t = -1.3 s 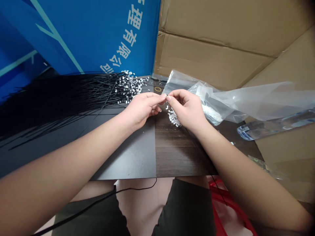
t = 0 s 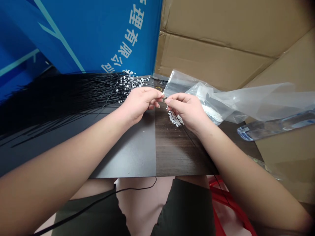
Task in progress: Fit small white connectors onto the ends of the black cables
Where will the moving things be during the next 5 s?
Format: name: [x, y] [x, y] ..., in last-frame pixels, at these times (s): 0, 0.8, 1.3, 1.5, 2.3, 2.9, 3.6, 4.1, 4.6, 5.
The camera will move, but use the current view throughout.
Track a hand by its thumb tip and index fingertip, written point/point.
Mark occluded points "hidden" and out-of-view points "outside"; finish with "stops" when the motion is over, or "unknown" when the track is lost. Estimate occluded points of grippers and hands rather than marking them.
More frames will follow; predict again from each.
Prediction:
thin black cable: [193, 144] [191, 144] [188, 144] [185, 145] [188, 146] [170, 151] [162, 158] [147, 159] stops
left hand: [163, 96]/[162, 99] [165, 98]/[164, 100] [165, 99]/[165, 101] [163, 98]/[163, 101] [162, 100]/[163, 102] [163, 100]/[164, 102] [166, 101]/[164, 105] stops
right hand: [165, 102]/[167, 104] [164, 101]/[167, 105] [164, 101]/[165, 104] [163, 102]/[164, 104] [163, 100]/[165, 104] [168, 99]/[165, 100] [169, 98]/[168, 99] [168, 99]/[167, 101] stops

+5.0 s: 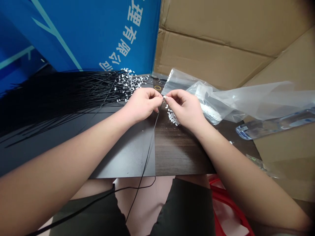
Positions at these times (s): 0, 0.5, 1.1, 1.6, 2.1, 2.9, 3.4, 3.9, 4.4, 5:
thin black cable: [147, 158] [148, 160] [148, 161] [147, 161] [146, 163] [144, 163] [144, 163] [143, 163] [143, 163] [134, 161]
small white connector: [164, 96] [165, 98] [164, 99] [163, 101] [162, 101] [163, 101] [164, 101] [163, 101] stops
left hand: [163, 101]/[162, 105] [162, 102]/[162, 107] [161, 104]/[159, 107] [160, 105]/[159, 108] [159, 105]/[159, 108] [162, 106]/[160, 109] [161, 105]/[161, 108] [162, 107]/[159, 109] stops
right hand: [167, 99]/[166, 101] [167, 102]/[164, 105] [166, 102]/[166, 107] [166, 103]/[165, 108] [166, 104]/[165, 108] [166, 103]/[164, 106] [167, 103]/[165, 107] [166, 105]/[164, 108] stops

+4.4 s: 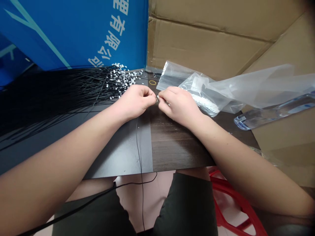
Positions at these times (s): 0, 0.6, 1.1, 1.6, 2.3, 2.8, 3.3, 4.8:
thin black cable: [140, 161] [131, 159] [130, 159] [130, 159] [131, 157] [60, 87] hidden hidden
small white connector: [157, 96] [158, 98] [158, 99] [158, 99] [159, 96] [127, 57] hidden hidden
left hand: [155, 102]/[153, 105] [156, 103]/[153, 106] [157, 103]/[153, 106] [157, 103]/[154, 106] [158, 100]/[156, 102] [110, 48]/[106, 61] [158, 104]/[162, 106] [144, 90]/[147, 88]
right hand: [160, 100]/[159, 104] [161, 102]/[160, 105] [161, 102]/[160, 105] [161, 102]/[160, 105] [163, 99]/[161, 104] [178, 83]/[175, 85] [163, 80]/[160, 83] unknown

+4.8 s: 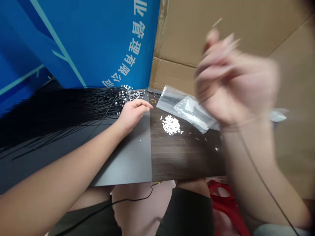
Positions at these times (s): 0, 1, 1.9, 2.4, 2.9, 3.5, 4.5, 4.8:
thin black cable: [252, 161] [169, 159] [176, 151] [176, 151] [175, 150] [177, 149] stops
left hand: [149, 110]/[151, 109] [155, 103]/[155, 107] [164, 119]/[161, 120] [162, 109]/[155, 113] [161, 109]/[155, 114] [161, 108]/[155, 113] [159, 106]/[155, 111] [160, 109]/[156, 112]
right hand: [222, 51]/[214, 49] [157, 107]/[160, 110] [172, 95]/[174, 99] [161, 104]/[164, 107] [156, 109]/[157, 112] [158, 111]/[157, 113] stops

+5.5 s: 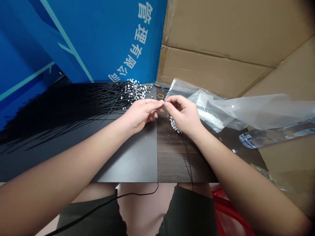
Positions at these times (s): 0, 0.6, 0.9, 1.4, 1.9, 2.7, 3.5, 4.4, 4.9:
thin black cable: [187, 149] [184, 150] [184, 151] [184, 151] [184, 151] [189, 151] [193, 160] [177, 156] [161, 164]
left hand: [167, 103]/[162, 108] [160, 101]/[158, 104] [161, 102]/[159, 105] [162, 101]/[159, 104] [164, 101]/[159, 106] [163, 104]/[160, 107] [164, 105]/[160, 110] [168, 103]/[158, 111] [166, 106]/[161, 112]
right hand: [165, 104]/[165, 105] [161, 108]/[163, 111] [159, 109]/[163, 111] [161, 108]/[163, 111] [162, 108]/[163, 111] [163, 108]/[165, 111] [164, 106]/[166, 109] [165, 106]/[161, 107] [168, 104]/[165, 105]

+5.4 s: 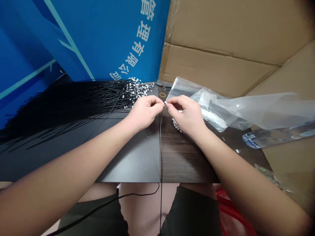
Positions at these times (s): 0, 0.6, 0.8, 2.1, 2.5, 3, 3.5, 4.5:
thin black cable: [161, 165] [161, 166] [157, 167] [142, 159] [142, 159] [142, 159] [142, 159] [127, 162]
left hand: [165, 106]/[163, 110] [163, 108]/[162, 112] [163, 109]/[162, 112] [166, 108]/[163, 113] [163, 109]/[163, 114] [163, 110]/[163, 114] [166, 110]/[164, 113] [167, 113]/[160, 115]

